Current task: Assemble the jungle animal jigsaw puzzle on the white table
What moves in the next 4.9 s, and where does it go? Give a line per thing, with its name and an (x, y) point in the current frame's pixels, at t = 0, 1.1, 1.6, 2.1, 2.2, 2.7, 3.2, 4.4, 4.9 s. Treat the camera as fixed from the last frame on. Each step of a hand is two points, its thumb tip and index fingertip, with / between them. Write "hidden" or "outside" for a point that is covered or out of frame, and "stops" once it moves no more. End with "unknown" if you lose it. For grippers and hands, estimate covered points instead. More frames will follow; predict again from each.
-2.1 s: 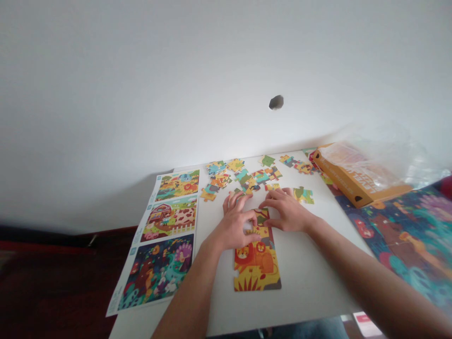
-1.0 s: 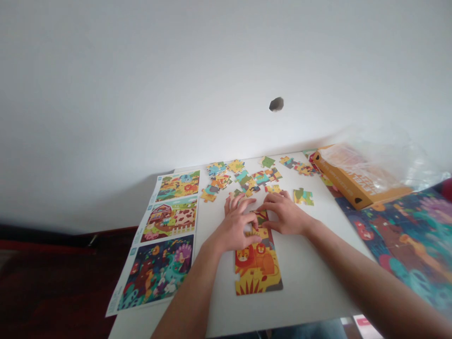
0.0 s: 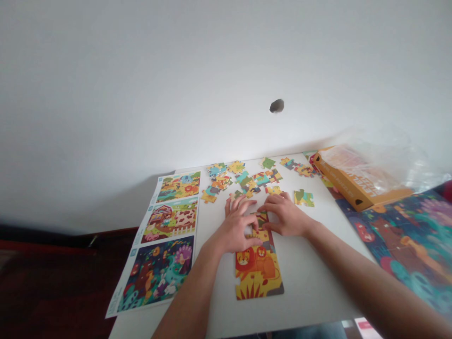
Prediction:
assembled lion puzzle section: (258, 266) (258, 264) (258, 264) (258, 264) (258, 264) (258, 264) (261, 252) (262, 247) (263, 257)
yellow puzzle piece: (273, 190) (273, 190) (271, 194) (280, 188) (284, 186) (289, 186) (294, 186) stops
green and yellow puzzle piece: (304, 199) (298, 196) hidden hidden hidden (314, 194) stops
left hand: (262, 244)/(255, 231) (259, 234)/(258, 219) (260, 234)/(259, 220) (260, 234)/(259, 216) (261, 233)/(258, 210) (244, 211)/(250, 205) (246, 211)/(249, 205) (252, 219)/(253, 209) (245, 211)/(248, 204)
right hand: (263, 225)/(260, 214) (296, 189)/(301, 182) (274, 198)/(272, 182) (286, 192)/(279, 185) (291, 191)/(283, 182) (287, 190)/(279, 184) (268, 218)/(262, 206) (266, 233)/(257, 211) (266, 202)/(264, 185)

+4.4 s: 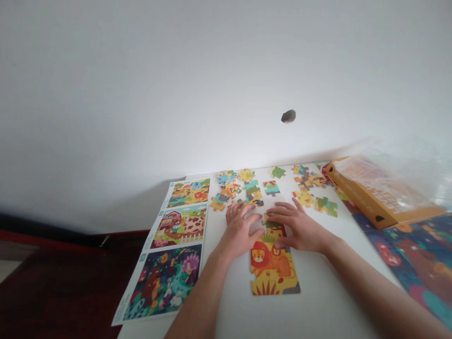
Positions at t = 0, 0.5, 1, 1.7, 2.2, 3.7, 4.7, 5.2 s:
assembled lion puzzle section: (273, 263) (276, 274) (276, 274) (276, 274) (276, 274) (281, 267) (283, 263) (284, 263)
green treetop puzzle piece: (278, 172) (278, 172) (278, 172) (287, 188) (282, 205) (266, 217) stops
pink and green puzzle piece: hidden hidden (235, 208) (235, 208) (235, 208) (224, 215) stops
left hand: (261, 230)/(262, 219) (254, 221)/(257, 213) (252, 232)/(277, 233) (256, 234)/(278, 239) (256, 234)/(278, 240) (259, 226)/(268, 225) (250, 221)/(261, 215) (263, 228)/(266, 213)
right hand: (275, 246)/(266, 221) (276, 212)/(274, 194) (289, 197)/(284, 184) (290, 203)/(281, 193) (291, 210)/(281, 205) (284, 218)/(279, 202) (284, 216)/(280, 207) (285, 216)/(279, 207)

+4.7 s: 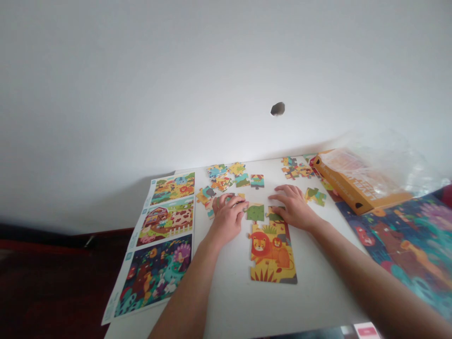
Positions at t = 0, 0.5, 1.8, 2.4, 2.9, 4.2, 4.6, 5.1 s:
assembled lion puzzle section: (272, 250) (274, 251) (278, 246) (280, 257) (281, 255) (268, 254) (264, 254) (264, 254)
green treetop puzzle piece: (256, 213) (256, 212) (249, 216) (257, 210) (262, 199) (269, 197) (266, 202) (266, 202)
left hand: (241, 213)/(252, 207) (254, 220)/(257, 206) (235, 217)/(255, 212) (245, 214)/(255, 204) (271, 247)/(277, 228) (259, 244)/(272, 222) (255, 244)/(269, 221) (256, 245)/(268, 221)
right hand: (274, 207)/(270, 199) (274, 207)/(269, 199) (275, 204)/(272, 198) (269, 211)/(265, 203) (265, 204)/(265, 196) (274, 200)/(275, 195) (273, 204)/(270, 199) (276, 200)/(271, 198)

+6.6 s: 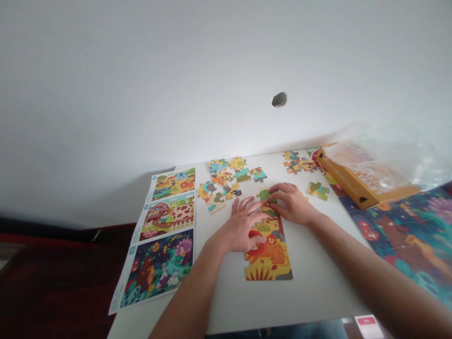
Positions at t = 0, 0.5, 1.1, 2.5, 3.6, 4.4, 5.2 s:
yellow and navy puzzle piece: (233, 191) (233, 191) (233, 191) (233, 191) (243, 191) (236, 192) (238, 192)
left hand: (262, 242)/(272, 217) (263, 243)/(272, 218) (263, 243)/(272, 219) (264, 244)/(273, 219) (234, 204)/(234, 194) (236, 203)/(237, 198) (235, 203)/(239, 196)

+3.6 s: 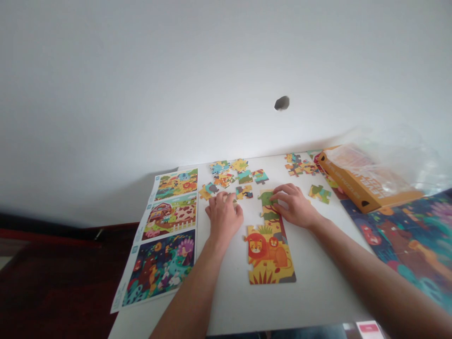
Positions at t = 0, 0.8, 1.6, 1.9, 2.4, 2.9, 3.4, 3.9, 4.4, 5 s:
yellow and navy puzzle piece: (244, 192) (237, 194) (240, 193) (245, 198) (247, 202) (246, 202) (247, 203) (247, 202) (239, 194) (239, 192)
left hand: (235, 206)/(236, 195) (237, 204)/(238, 199) (236, 205)/(240, 197) (239, 208)/(246, 199) (234, 215)/(248, 200) (229, 215)/(244, 200) (231, 215)/(248, 204) (240, 209)/(249, 203) (235, 206)/(242, 195) (237, 204)/(242, 192)
right hand: (276, 204)/(271, 202) (274, 205)/(271, 203) (273, 207)/(269, 205) (271, 215)/(266, 208) (271, 215)/(267, 208) (276, 205)/(273, 196) (287, 189)/(292, 180) (294, 186)/(299, 177) (295, 188)/(294, 181) (295, 187)/(291, 184)

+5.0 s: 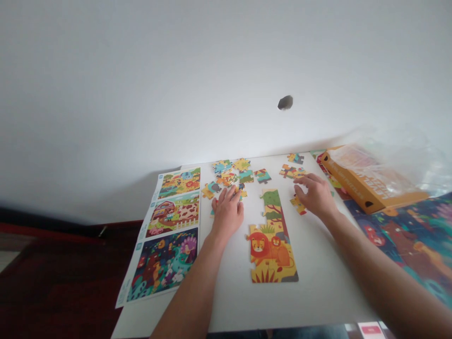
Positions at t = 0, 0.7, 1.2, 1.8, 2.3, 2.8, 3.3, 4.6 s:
yellow puzzle piece: (299, 204) hidden hidden hidden hidden hidden (299, 204) (305, 192)
pink and green puzzle piece: (218, 210) (218, 210) (218, 210) (218, 210) (218, 210) (218, 210) (216, 210) (226, 202)
left hand: (239, 203)/(244, 192) (266, 229)/(275, 217) (267, 231)/(277, 220) (272, 231)/(279, 222) (276, 231)/(282, 222) (245, 203)/(247, 204) (241, 208)/(240, 201) (252, 210)/(239, 194)
right hand: (298, 187)/(294, 184) (288, 196)/(285, 194) (281, 205)/(276, 202) (282, 205)/(278, 203) (282, 204)/(279, 204) (282, 204)/(279, 203) (303, 192)/(311, 187) (279, 207)/(273, 203)

